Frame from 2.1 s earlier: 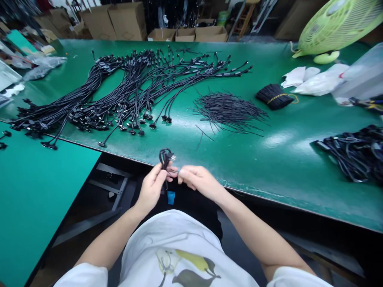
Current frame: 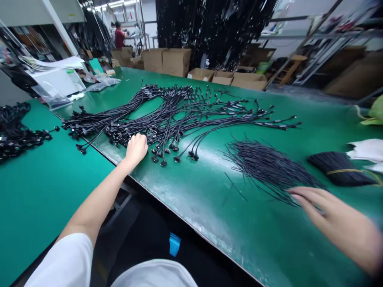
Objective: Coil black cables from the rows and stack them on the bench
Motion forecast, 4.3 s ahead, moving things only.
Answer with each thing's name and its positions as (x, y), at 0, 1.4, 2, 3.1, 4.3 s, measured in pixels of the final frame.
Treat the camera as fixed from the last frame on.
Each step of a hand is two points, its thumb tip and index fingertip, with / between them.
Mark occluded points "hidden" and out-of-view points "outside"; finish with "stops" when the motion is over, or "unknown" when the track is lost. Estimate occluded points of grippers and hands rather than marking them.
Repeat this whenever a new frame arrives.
black cable with connectors: hidden (121, 132) (158, 186) (190, 204) (186, 236)
left hand: (146, 142)/(146, 142) (111, 163)/(117, 166) (121, 185)/(132, 187) (179, 204)/(178, 216) (187, 233)/(186, 253)
right hand: (295, 197)/(285, 195) (213, 134)/(209, 134) (212, 186)/(211, 179) (195, 202)/(198, 192) (185, 213)/(181, 208)

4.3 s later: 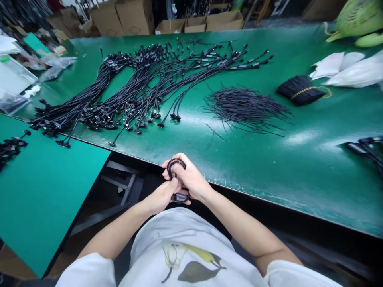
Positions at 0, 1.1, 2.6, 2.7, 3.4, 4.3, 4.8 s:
black cable with connectors: (178, 179) (182, 183) (166, 129) (172, 85) (166, 162) (181, 172) (189, 174)
left hand: (178, 176)/(182, 192) (184, 207)/(200, 197) unknown
right hand: (172, 161)/(170, 161) (170, 165)/(167, 168) (284, 165)/(283, 163) (255, 188)/(256, 188) (235, 175)/(228, 169) (196, 204)/(204, 207) (187, 161)/(188, 164)

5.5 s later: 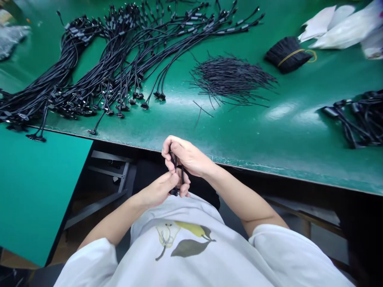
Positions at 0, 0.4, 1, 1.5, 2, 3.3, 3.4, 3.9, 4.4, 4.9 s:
black cable with connectors: (178, 170) (181, 174) (160, 144) (180, 172) hidden (183, 137) (191, 133) (191, 141) (192, 143) (177, 126)
black twist tie: hidden hidden hidden hidden hidden (241, 100) (204, 132) hidden hidden hidden
left hand: (179, 173)/(188, 183) (183, 172)/(191, 183) (162, 144)/(168, 148) (180, 173)/(179, 179) (185, 154)/(183, 161) (188, 135)/(191, 131) (190, 135)/(195, 129) (175, 157)/(180, 158) (179, 160)/(186, 160) (170, 134)/(180, 126)
right hand: (169, 142)/(167, 154) (173, 140)/(175, 156) (172, 164)/(164, 161) (181, 175)/(184, 166) (192, 148)/(196, 152) (251, 101)/(247, 107) (209, 132)/(210, 137) (180, 161)/(170, 154) (186, 159)/(192, 162) (176, 133)/(176, 141)

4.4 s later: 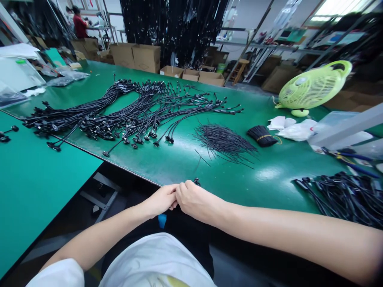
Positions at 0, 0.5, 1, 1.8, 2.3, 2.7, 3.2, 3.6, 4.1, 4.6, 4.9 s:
black cable with connectors: (193, 185) (184, 167) (170, 186) (191, 177) (199, 176) (210, 178) (379, 185) hidden hidden hidden hidden
black cable with connectors: hidden hidden hidden hidden hidden hidden hidden hidden hidden (136, 80) (158, 116)
left hand: (179, 198)/(185, 200) (177, 172)/(187, 168) (167, 172)/(181, 185) (189, 183)/(191, 185) (204, 185)/(196, 189) (203, 181)/(200, 191) (200, 190)/(201, 192) (153, 154)/(156, 151) (126, 109)/(126, 112) (74, 122)/(73, 131) (117, 124)/(120, 135)
right hand: (185, 199)/(190, 203) (182, 172)/(180, 179) (174, 189)/(179, 199) (196, 175)/(194, 166) (211, 172)/(199, 169) (226, 179)/(210, 172) (357, 185)/(361, 190) unknown

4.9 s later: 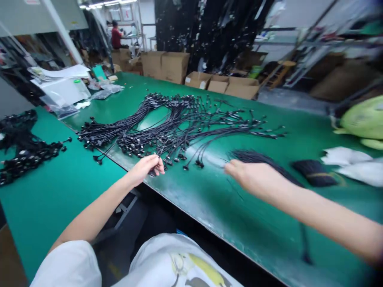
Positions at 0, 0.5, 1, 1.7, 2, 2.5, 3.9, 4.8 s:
black cable with connectors: (200, 151) (229, 193) (210, 200) (215, 199) (215, 219) (213, 215) (225, 199) (218, 214)
left hand: (162, 158)/(162, 166) (210, 189)/(214, 203) (210, 190)/(212, 195) (211, 197)/(210, 207) (222, 231)/(211, 231) (217, 214)/(210, 228) (229, 203)/(222, 210) (221, 214)/(217, 219)
right hand: (237, 172)/(233, 176) (249, 194)/(245, 191) (229, 236)/(234, 243) (230, 191)/(222, 196) (228, 203)/(211, 203) (253, 216)/(235, 199) (287, 171)/(282, 170) (223, 215)/(224, 218)

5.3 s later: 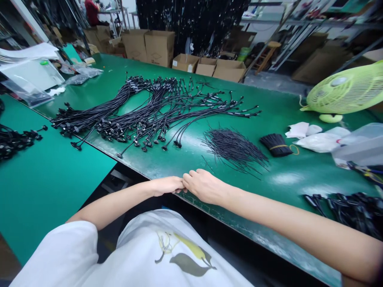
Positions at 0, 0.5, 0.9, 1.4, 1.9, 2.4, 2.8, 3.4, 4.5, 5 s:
black cable with connectors: (181, 190) (182, 174) (190, 152) (177, 175) (178, 166) (188, 172) (188, 174) (193, 175) (240, 174) hidden
black twist tie: hidden hidden (188, 155) (176, 176) (182, 175) (187, 173) hidden hidden hidden hidden
left hand: (185, 187)/(184, 191) (185, 175)/(185, 181) (187, 157)/(192, 150) (180, 165)/(187, 174) (180, 168)/(183, 171) (182, 181)/(186, 169) (181, 181)/(187, 175) (191, 172)/(194, 165) (210, 177)/(208, 169) (178, 167)/(180, 165)
right hand: (187, 185)/(191, 188) (189, 175)/(188, 177) (191, 154)/(188, 160) (183, 173)/(184, 183) (186, 172)/(184, 179) (187, 174)/(186, 183) (188, 187)/(190, 183) (194, 180)/(195, 174) (238, 174)/(242, 176) unknown

